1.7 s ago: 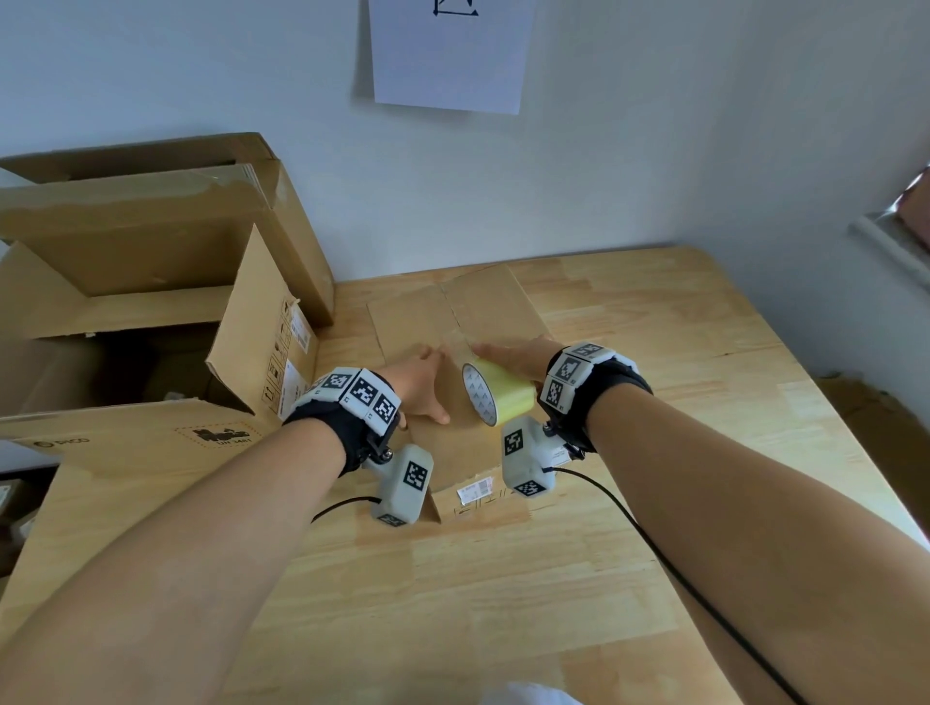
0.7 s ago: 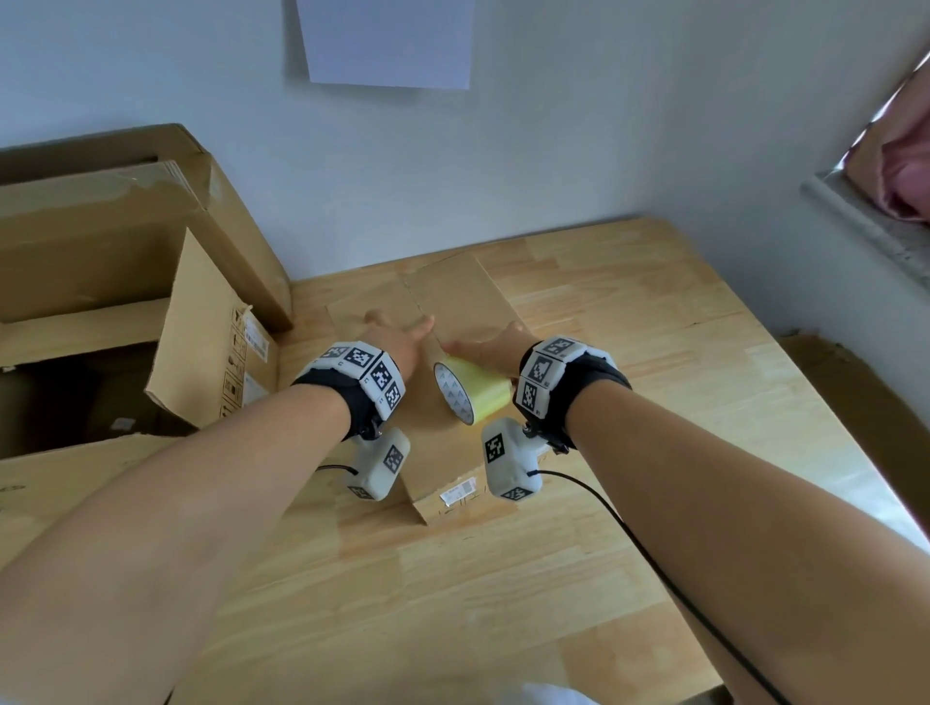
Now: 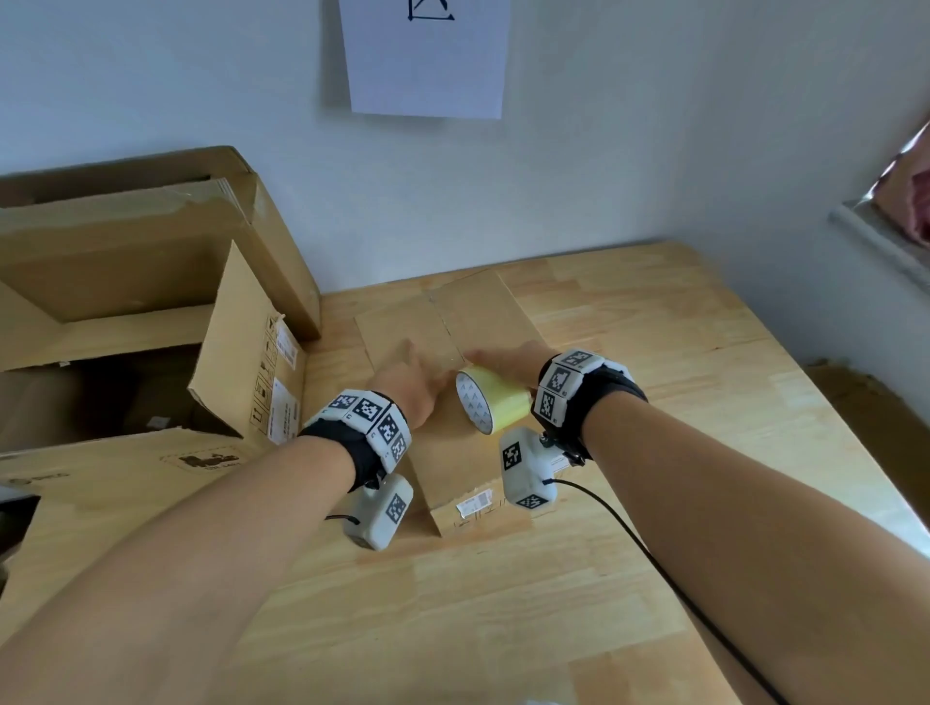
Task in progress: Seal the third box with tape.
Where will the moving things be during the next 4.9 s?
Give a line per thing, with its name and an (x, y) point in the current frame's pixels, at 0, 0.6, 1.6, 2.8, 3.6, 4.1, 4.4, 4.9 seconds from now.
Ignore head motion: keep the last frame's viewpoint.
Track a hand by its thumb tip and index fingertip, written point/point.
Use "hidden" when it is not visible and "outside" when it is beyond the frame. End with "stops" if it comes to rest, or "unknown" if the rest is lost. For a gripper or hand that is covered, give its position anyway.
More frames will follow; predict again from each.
small brown cardboard box: (453, 378) (454, 379) (461, 385) (462, 395) (474, 398) (477, 402) (483, 406) (488, 414)
yellowish roll of packing tape: (491, 400) (488, 398) (515, 438) (503, 452) (520, 453) (528, 479) (533, 491) (536, 517)
left hand: (412, 390)/(425, 349) (445, 404)/(443, 362) (446, 402)/(443, 362) (446, 449)/(419, 382) (496, 499)/(434, 443) (491, 505)/(440, 442) (493, 503)/(450, 433) (493, 501)/(459, 446)
right hand: (462, 354)/(502, 378) (471, 354)/(487, 373) (488, 391)/(561, 354) (488, 408)/(511, 439) (502, 412)/(513, 417) (508, 439)/(518, 454) (510, 453)/(527, 466) (517, 481)/(535, 485)

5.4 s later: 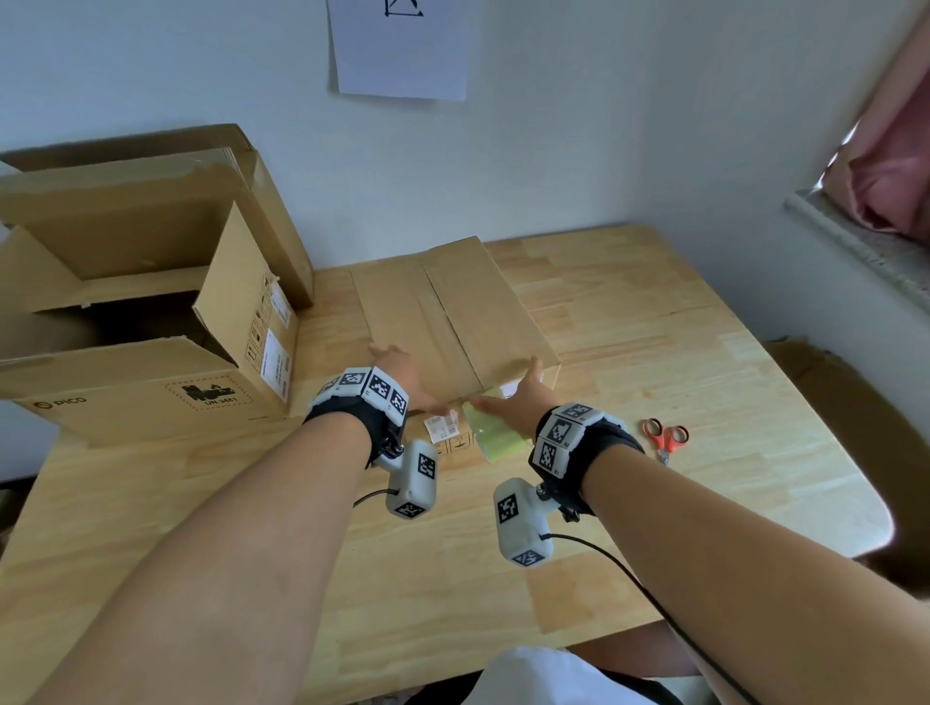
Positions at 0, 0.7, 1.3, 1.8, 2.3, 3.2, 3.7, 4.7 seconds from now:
left hand: (450, 407)/(397, 354) (447, 410)/(392, 344) (446, 410)/(392, 342) (450, 412)/(422, 328) (450, 408)/(433, 341) (456, 337)/(450, 309) (466, 400)/(475, 360) (461, 401)/(476, 360)

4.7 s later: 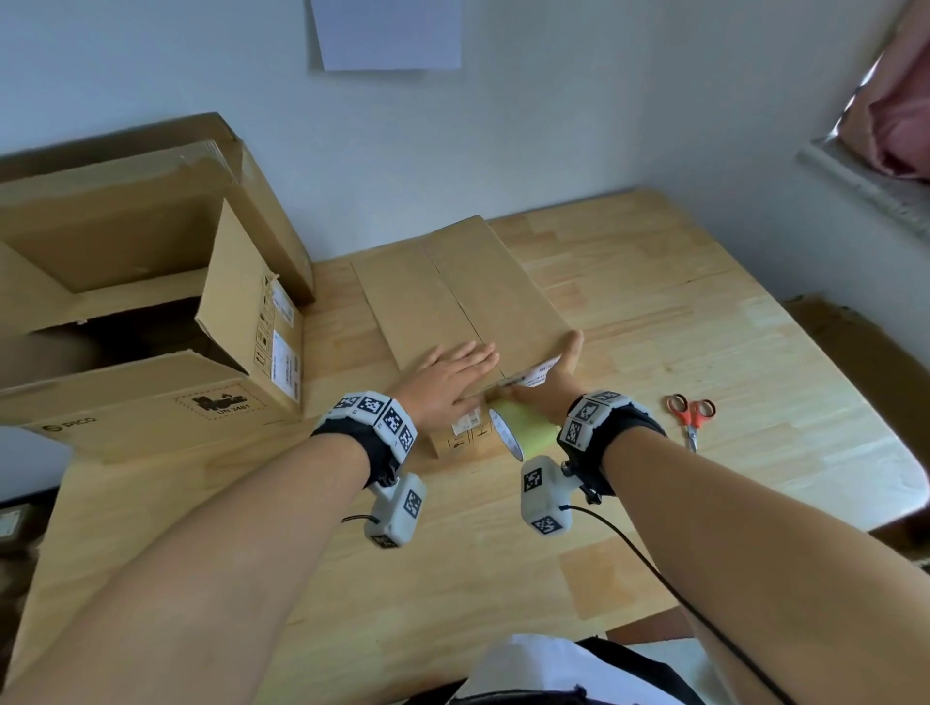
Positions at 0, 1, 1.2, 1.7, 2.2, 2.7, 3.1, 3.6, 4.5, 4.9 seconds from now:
small brown cardboard box: (461, 320) (467, 322) (467, 324) (464, 321) (468, 319) (464, 319) (478, 311) (500, 282) (500, 280) (468, 286)
yellowish roll of packing tape: (522, 429) (517, 427) (518, 429) (515, 425) (513, 427) (516, 430) (447, 391) stops
red-handled scissors: (690, 420) (690, 420) (690, 420) (690, 420) (690, 420) (690, 420) (690, 420) (680, 406) (642, 356) (638, 331)
left hand: (484, 395)/(496, 350) (502, 377)/(500, 349) (501, 378)/(499, 350) (498, 375)/(497, 347) (502, 378)/(500, 347) (514, 388)/(495, 358) (527, 380)/(512, 355) (540, 346)/(528, 318) (538, 341)/(529, 305) (472, 349)/(479, 309)
right hand: (504, 383)/(573, 346) (508, 403)/(518, 418) (505, 405)/(518, 423) (507, 403)/(514, 401) (510, 404)/(513, 398) (507, 402)/(517, 406) (647, 399)/(639, 412) (686, 398)/(713, 387) (654, 338)/(648, 341) (651, 304)/(639, 323)

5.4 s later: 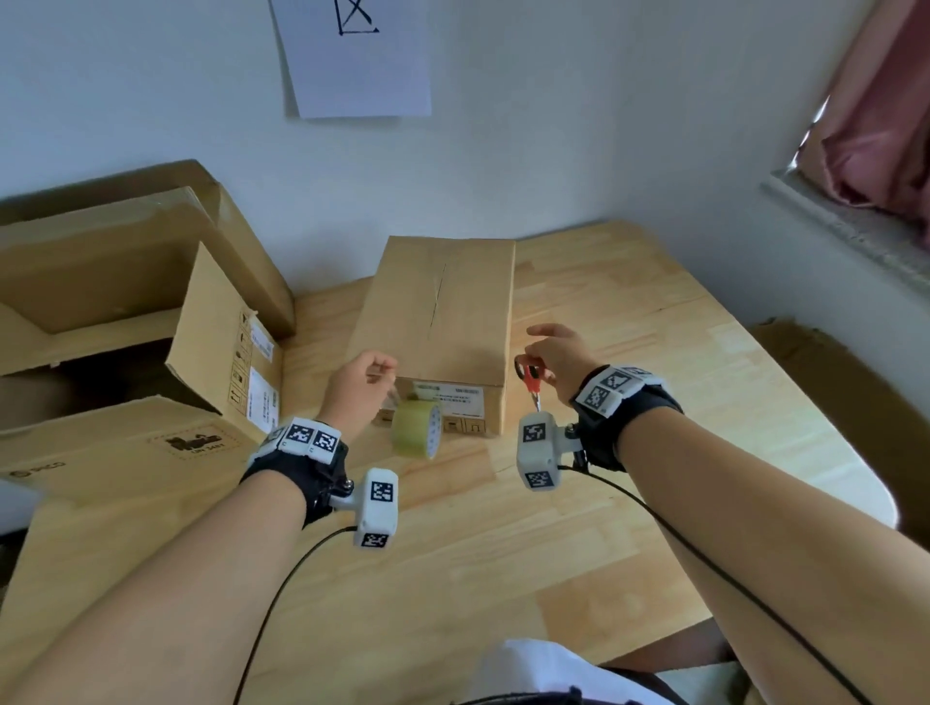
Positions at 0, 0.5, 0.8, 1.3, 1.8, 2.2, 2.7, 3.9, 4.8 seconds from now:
yellowish roll of packing tape: (417, 427) (417, 427) (417, 427) (417, 427) (416, 430) (420, 431) (422, 436) (428, 451) (423, 450)
red-handled scissors: (532, 379) (474, 322) (460, 348) (458, 355) (435, 353) (414, 355) (412, 361) (413, 360) (450, 396)
left hand: (392, 373)/(398, 366) (463, 341)/(468, 339) (443, 342)/(449, 339) (447, 337)/(459, 335) (383, 403)/(384, 408) (408, 405)/(405, 407) (419, 398)/(417, 412) (416, 419)/(421, 420) (420, 414)/(423, 407)
right hand: (533, 350)/(527, 333) (506, 306)/(504, 294) (470, 345)/(460, 350) (451, 362)/(439, 366) (439, 373)/(434, 354) (417, 364)/(424, 362) (419, 367)/(425, 354) (419, 366)/(428, 355) (441, 417)/(465, 416)

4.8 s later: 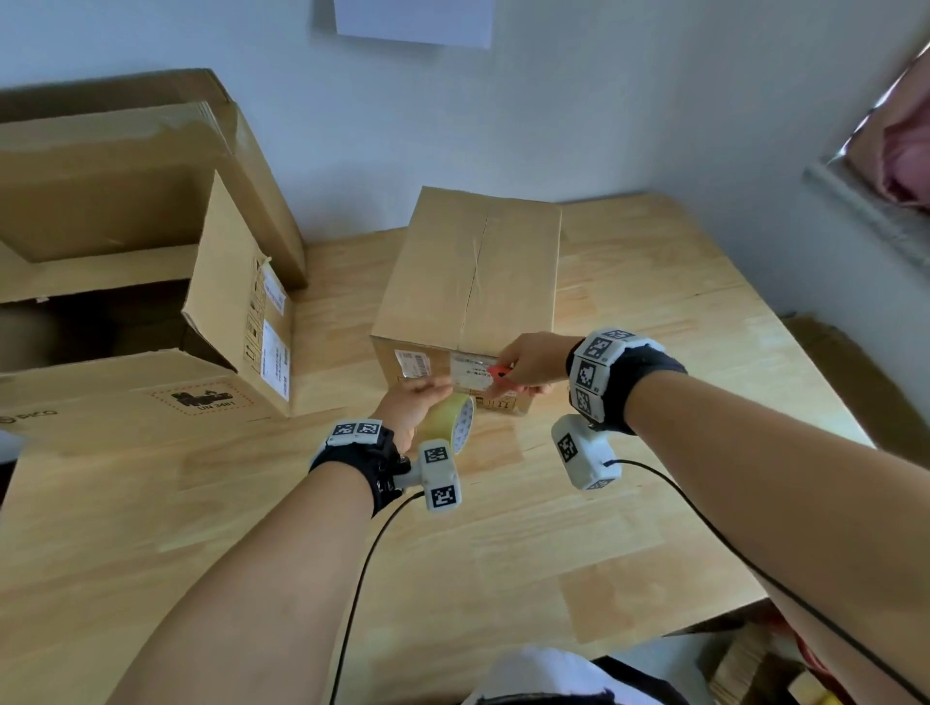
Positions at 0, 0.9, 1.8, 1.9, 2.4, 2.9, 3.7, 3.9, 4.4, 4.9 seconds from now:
yellowish roll of packing tape: (448, 423) (447, 424) (443, 424) (443, 424) (441, 425) (435, 427) (387, 449) (401, 441) (517, 450) (575, 421)
red-handled scissors: (494, 372) (513, 396) (494, 396) (489, 396) (482, 391) (474, 393) (474, 416) (541, 429) (640, 449) (656, 437)
left hand: (455, 388)/(455, 380) (456, 388)/(458, 386) (454, 389)/(455, 387) (453, 390)/(453, 388) (451, 389)/(454, 387) (447, 393)/(452, 391) (415, 427)/(413, 427) (423, 420)/(422, 418) (538, 436)/(548, 434) (599, 401)/(607, 397)
right hand: (485, 395)/(508, 395) (504, 425)/(517, 421) (481, 413)/(504, 411) (477, 412)/(501, 409) (465, 409)/(491, 406) (460, 410)/(486, 400) (458, 434)/(488, 433) (526, 448)/(547, 449) (624, 447)/(638, 456) (667, 400)/(660, 398)

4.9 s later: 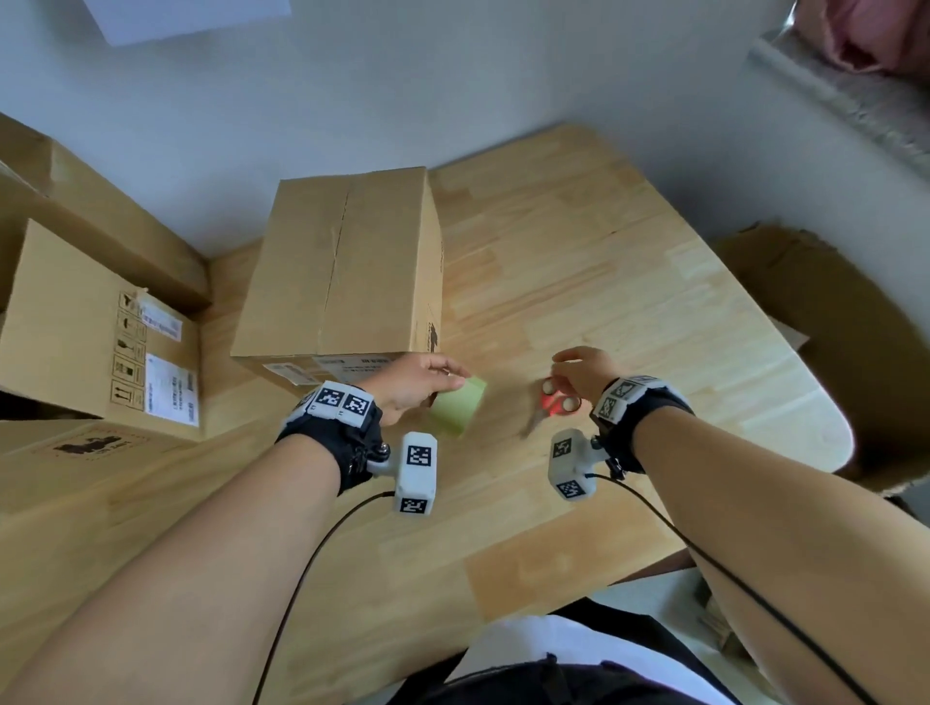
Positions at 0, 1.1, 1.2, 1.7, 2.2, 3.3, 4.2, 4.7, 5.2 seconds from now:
small brown cardboard box: (341, 279) (341, 279) (341, 279) (341, 279) (341, 279) (353, 286) (386, 263) (348, 242) (382, 238)
yellowish roll of packing tape: (456, 404) (643, 333) (637, 340) stops
left hand: (462, 384)/(472, 378) (469, 283)/(479, 267) (423, 263)/(442, 253) (257, 343)/(278, 329) (318, 363)/(331, 362) (249, 364)/(265, 368) (272, 310)/(297, 346) (249, 259)/(244, 231) (283, 224)/(303, 244)
right hand: (553, 365)/(553, 362) (598, 317)/(590, 304) (552, 292)/(539, 282) (329, 339)/(321, 329) (336, 344)/(327, 318) (346, 339)/(333, 315) (448, 298)/(454, 317) (354, 242)/(346, 303) (406, 263)/(418, 275)

